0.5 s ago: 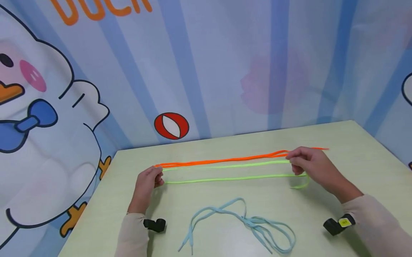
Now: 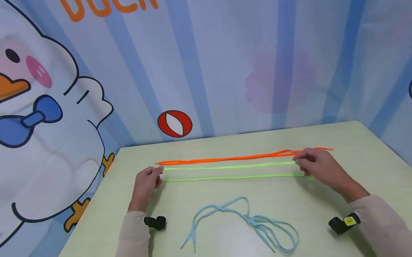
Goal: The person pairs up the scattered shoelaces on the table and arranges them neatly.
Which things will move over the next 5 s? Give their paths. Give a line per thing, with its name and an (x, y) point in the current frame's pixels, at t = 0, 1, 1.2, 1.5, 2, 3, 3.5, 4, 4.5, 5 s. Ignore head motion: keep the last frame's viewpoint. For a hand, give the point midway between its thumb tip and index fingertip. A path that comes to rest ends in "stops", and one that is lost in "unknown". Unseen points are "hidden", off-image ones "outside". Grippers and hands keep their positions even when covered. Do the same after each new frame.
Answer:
neon green shoelace: (233, 166) (236, 176) (236, 177) (237, 176) stops
left hand: (165, 167) (165, 168) (164, 169) (164, 169) (156, 165) (163, 164) (173, 164) (185, 166) (202, 174) (213, 183)
right hand: (287, 159) (294, 163) (294, 164) (295, 164) (298, 164) (289, 159) (277, 167) (266, 176) (259, 183) (254, 190)

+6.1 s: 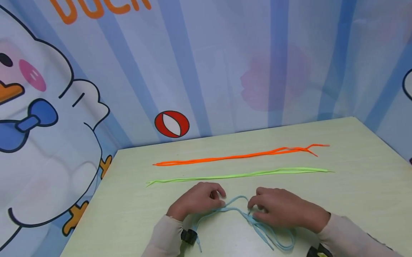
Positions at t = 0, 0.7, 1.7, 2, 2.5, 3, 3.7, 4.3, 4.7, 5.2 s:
light blue shoelace: (248, 206) (252, 203) (240, 210) (238, 213) (242, 214) (244, 216) (244, 218) (246, 221) (248, 219) (256, 209)
light blue shoelace: (261, 226) (262, 226) (262, 212) (261, 212) (262, 218) stops
left hand: (223, 196) (221, 205) (207, 170) (207, 169) (224, 178) (229, 182) (228, 196) (225, 194) (219, 191) (210, 186)
right hand: (247, 206) (257, 208) (270, 208) (261, 208) (240, 194) (244, 195) (242, 197) (244, 197) (246, 196) (251, 189)

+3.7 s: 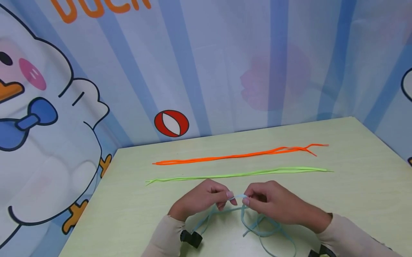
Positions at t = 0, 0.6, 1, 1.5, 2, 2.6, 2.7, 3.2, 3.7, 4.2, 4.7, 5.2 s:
light blue shoelace: (243, 218) (245, 220) (246, 219) (255, 208) (259, 200) (254, 186) (253, 185) (248, 179) (245, 178) (238, 175) (232, 174) (233, 176)
left hand: (227, 195) (224, 193) (218, 190) (209, 185) (198, 182) (184, 172) (182, 171) (176, 169) (172, 167) (171, 167) (168, 171) (168, 176)
right hand: (241, 197) (243, 196) (245, 195) (250, 188) (253, 188) (257, 185) (257, 184) (264, 180) (269, 180) (272, 175) (275, 173) (283, 172)

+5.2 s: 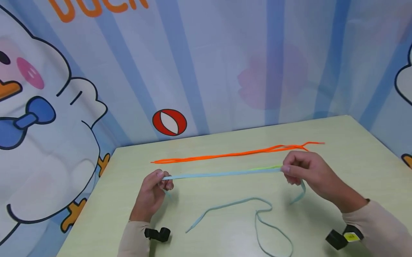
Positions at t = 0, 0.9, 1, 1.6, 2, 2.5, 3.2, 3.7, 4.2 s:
light blue shoelace: (230, 173) (229, 172) (229, 172) (229, 175) (232, 184) (233, 194) stops
left hand: (166, 174) (159, 174) (159, 174) (161, 177) (168, 186) (168, 191) (169, 197) (168, 196) (178, 186)
right hand: (279, 169) (281, 160) (281, 161) (284, 164) (285, 169) (286, 177) (289, 183) (291, 181) (285, 181)

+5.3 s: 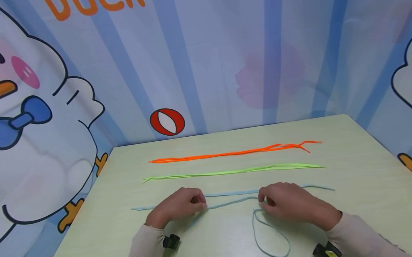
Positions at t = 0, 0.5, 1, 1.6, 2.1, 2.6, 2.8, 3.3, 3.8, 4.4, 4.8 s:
light blue shoelace: (254, 211) (252, 213) (260, 219) (260, 222) (260, 220) (256, 210) (254, 211) (258, 204) (256, 193) (259, 182) (251, 179)
left hand: (205, 200) (209, 204) (212, 207) (215, 213) (213, 212) (212, 207) (209, 206) (205, 195) (194, 184) (185, 180) (180, 176)
right hand: (257, 199) (253, 207) (256, 212) (258, 216) (262, 211) (260, 203) (259, 201) (251, 195) (254, 190) (261, 177) (262, 174)

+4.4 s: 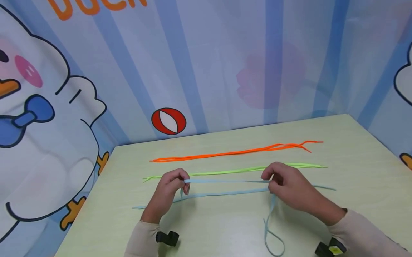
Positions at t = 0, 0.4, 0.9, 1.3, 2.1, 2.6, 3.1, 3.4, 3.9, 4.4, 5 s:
light blue shoelace: (260, 181) (252, 178) (243, 173) (238, 170) (231, 168) (227, 168) (225, 168) (225, 167) (226, 170) (226, 175) (226, 183)
left hand: (186, 179) (181, 175) (177, 172) (172, 169) (159, 168) (153, 170) (151, 171) (150, 173) (153, 175) (152, 178) (154, 181)
right hand: (262, 177) (263, 173) (267, 168) (270, 164) (272, 161) (274, 160) (275, 159) (279, 158) (283, 160) (285, 165) (290, 174)

